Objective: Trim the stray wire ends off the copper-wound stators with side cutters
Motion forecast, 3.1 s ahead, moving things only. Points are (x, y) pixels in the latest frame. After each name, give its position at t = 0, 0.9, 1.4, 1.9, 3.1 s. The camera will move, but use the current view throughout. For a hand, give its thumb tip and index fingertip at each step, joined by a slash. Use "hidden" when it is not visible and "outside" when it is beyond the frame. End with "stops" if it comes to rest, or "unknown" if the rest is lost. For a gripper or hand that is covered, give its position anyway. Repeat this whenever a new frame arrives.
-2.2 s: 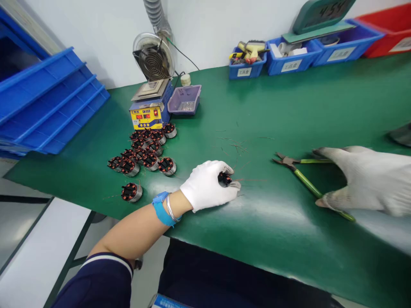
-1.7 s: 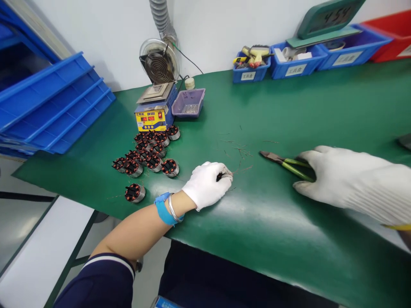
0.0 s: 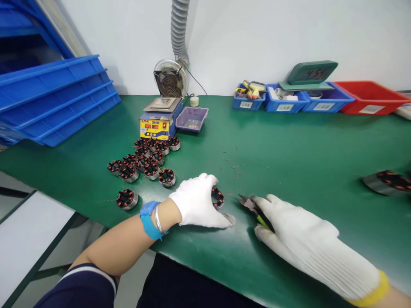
green-handled side cutters: (260, 214) (330, 205) stops
copper-wound stator: (216, 198) outside hidden hidden hidden
copper-wound stator: (167, 177) (167, 177) (168, 177) (229, 204) (239, 207)
left hand: (231, 216)/(218, 184) (235, 189)/(220, 167) (184, 183)/(170, 168) (232, 245)/(227, 200) (239, 221)/(243, 180)
right hand: (256, 222)/(251, 205) (401, 176)/outside unknown

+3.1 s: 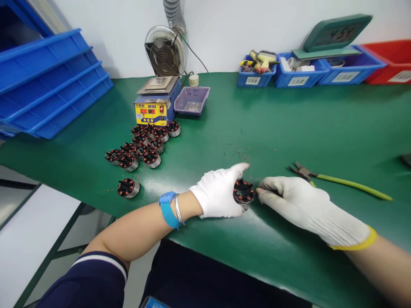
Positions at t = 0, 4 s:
left hand: (243, 205)/(248, 164) (244, 197)/(240, 193)

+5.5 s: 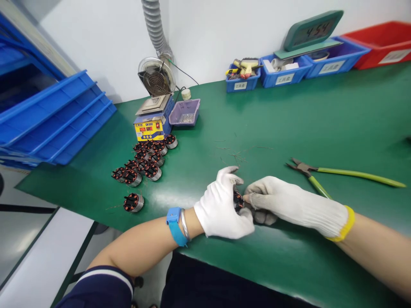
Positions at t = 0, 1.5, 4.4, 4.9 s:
green-handled side cutters: (326, 178) (326, 178) (275, 217) (272, 211)
copper-wound stator: (238, 201) (250, 209) (225, 183) (225, 184)
right hand: (238, 201)/(253, 213) (260, 205)/(273, 217) (259, 215)/(240, 197) (252, 213)/(241, 201)

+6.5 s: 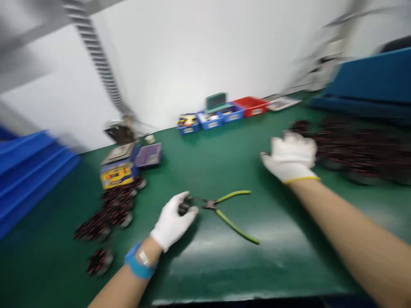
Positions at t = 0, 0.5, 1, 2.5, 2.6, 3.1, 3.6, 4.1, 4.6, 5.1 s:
copper-wound stator: (100, 261) (141, 243) (182, 225) (194, 212) (194, 217) (192, 215) (196, 221) (193, 221) stops
left hand: (194, 206)/(189, 193) (136, 247)/(115, 241) (182, 232)/(170, 215) (202, 229)/(204, 218) (207, 245)/(198, 236) (204, 219)/(188, 198) (206, 232)/(182, 187) (203, 232)/(187, 190) (200, 239)/(189, 193) (202, 229)/(198, 216)

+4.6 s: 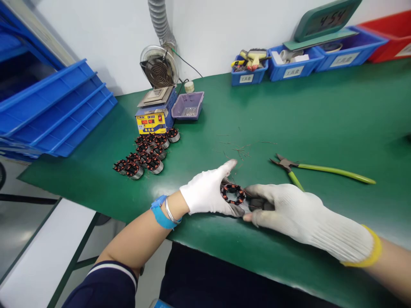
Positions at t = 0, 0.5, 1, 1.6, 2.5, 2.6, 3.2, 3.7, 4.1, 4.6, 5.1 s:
copper-wound stator: (232, 193) (235, 194) (235, 194) (239, 202) (241, 204) (241, 203) (237, 203) (246, 197) (251, 197) (251, 214) (236, 188)
left hand: (242, 213)/(234, 159) (248, 204)/(244, 189) (244, 204)/(241, 190) (242, 205)/(242, 199) (243, 203)/(242, 201) (243, 203)/(243, 201) (246, 215)/(247, 181) (250, 195)/(244, 190) (239, 188)/(223, 188) (258, 236)/(230, 221) (242, 195)/(235, 169)
right hand: (246, 204)/(244, 199) (255, 194)/(262, 205) (249, 192)/(254, 203) (251, 188)/(264, 208) (249, 210)/(265, 213) (251, 202)/(259, 205) (239, 210)/(256, 218) (253, 198)/(265, 210) (259, 197)/(270, 208) (257, 203)/(278, 217) (255, 176)/(257, 199)

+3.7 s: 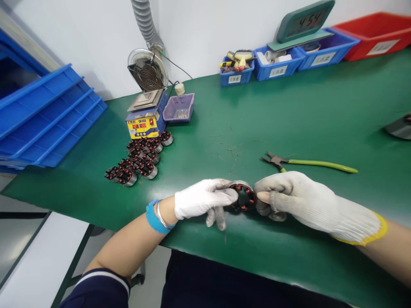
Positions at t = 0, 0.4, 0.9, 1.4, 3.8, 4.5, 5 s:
green-handled side cutters: (297, 166) (297, 166) (297, 166) (297, 166) (290, 222) (266, 217) (261, 191)
copper-wound stator: (241, 198) (244, 198) (245, 216) (235, 189) (215, 185) (219, 185) (211, 190)
left hand: (244, 196)/(239, 191) (232, 190)/(217, 190) (253, 239)/(226, 225) (237, 196)/(228, 170) (220, 184)/(218, 182) (221, 182)/(221, 183) (212, 207)/(209, 173)
right hand: (247, 199)/(260, 210) (252, 198)/(264, 208) (251, 205)/(272, 217) (247, 177)/(251, 199) (270, 218)/(256, 210) (249, 216)/(244, 212) (252, 197)/(242, 173)

